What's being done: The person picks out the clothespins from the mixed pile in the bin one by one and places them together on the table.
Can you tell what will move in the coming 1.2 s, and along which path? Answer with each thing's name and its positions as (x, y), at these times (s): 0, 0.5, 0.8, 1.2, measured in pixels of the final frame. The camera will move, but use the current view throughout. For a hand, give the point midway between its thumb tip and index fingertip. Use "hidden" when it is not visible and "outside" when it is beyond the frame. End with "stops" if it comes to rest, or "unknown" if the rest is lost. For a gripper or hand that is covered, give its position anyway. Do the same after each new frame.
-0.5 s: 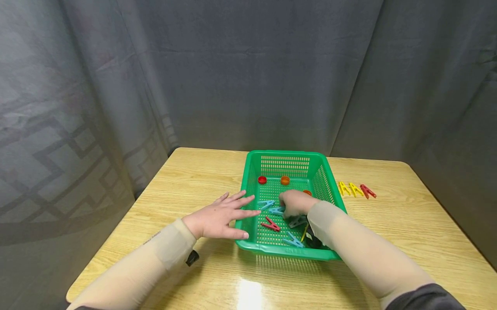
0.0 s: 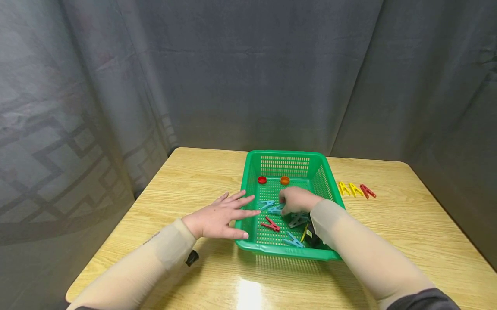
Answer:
light blue clothespin: (275, 209) (274, 200) (274, 192) (277, 181)
right hand: (284, 211) (282, 202) (281, 195) (284, 186)

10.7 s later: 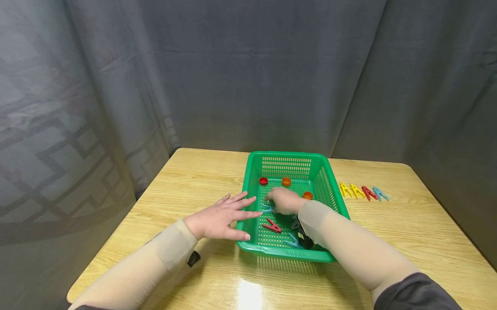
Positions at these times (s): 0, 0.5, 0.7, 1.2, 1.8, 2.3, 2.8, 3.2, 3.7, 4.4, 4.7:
light blue clothespin: (269, 208) (273, 212) (273, 215) (274, 208) (276, 210) (276, 211) (273, 209) (272, 207) (273, 207) (272, 196) (278, 188)
right hand: (272, 209) (276, 211) (273, 208) (274, 214) (286, 216) (290, 215) (285, 212) (280, 209) (280, 209) (279, 199) (284, 193)

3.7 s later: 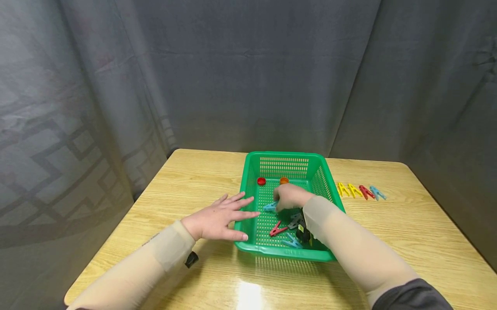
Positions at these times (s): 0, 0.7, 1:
light blue clothespin: (271, 207) (270, 196) (276, 188)
right hand: (278, 208) (277, 199) (282, 193)

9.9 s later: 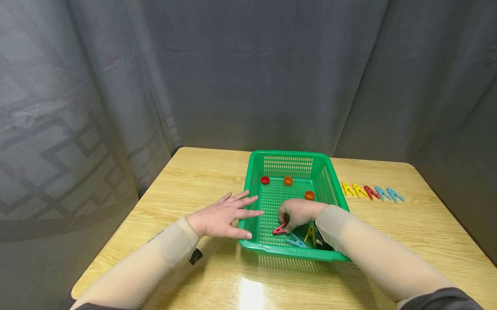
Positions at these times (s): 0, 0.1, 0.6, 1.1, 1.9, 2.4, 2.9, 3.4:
red clothespin: (280, 229) (280, 227) (279, 222) (279, 220) (278, 216) (276, 209) (273, 200) (275, 185)
right hand: (288, 231) (288, 230) (289, 225) (289, 224) (289, 221) (286, 213) (281, 204) (283, 190)

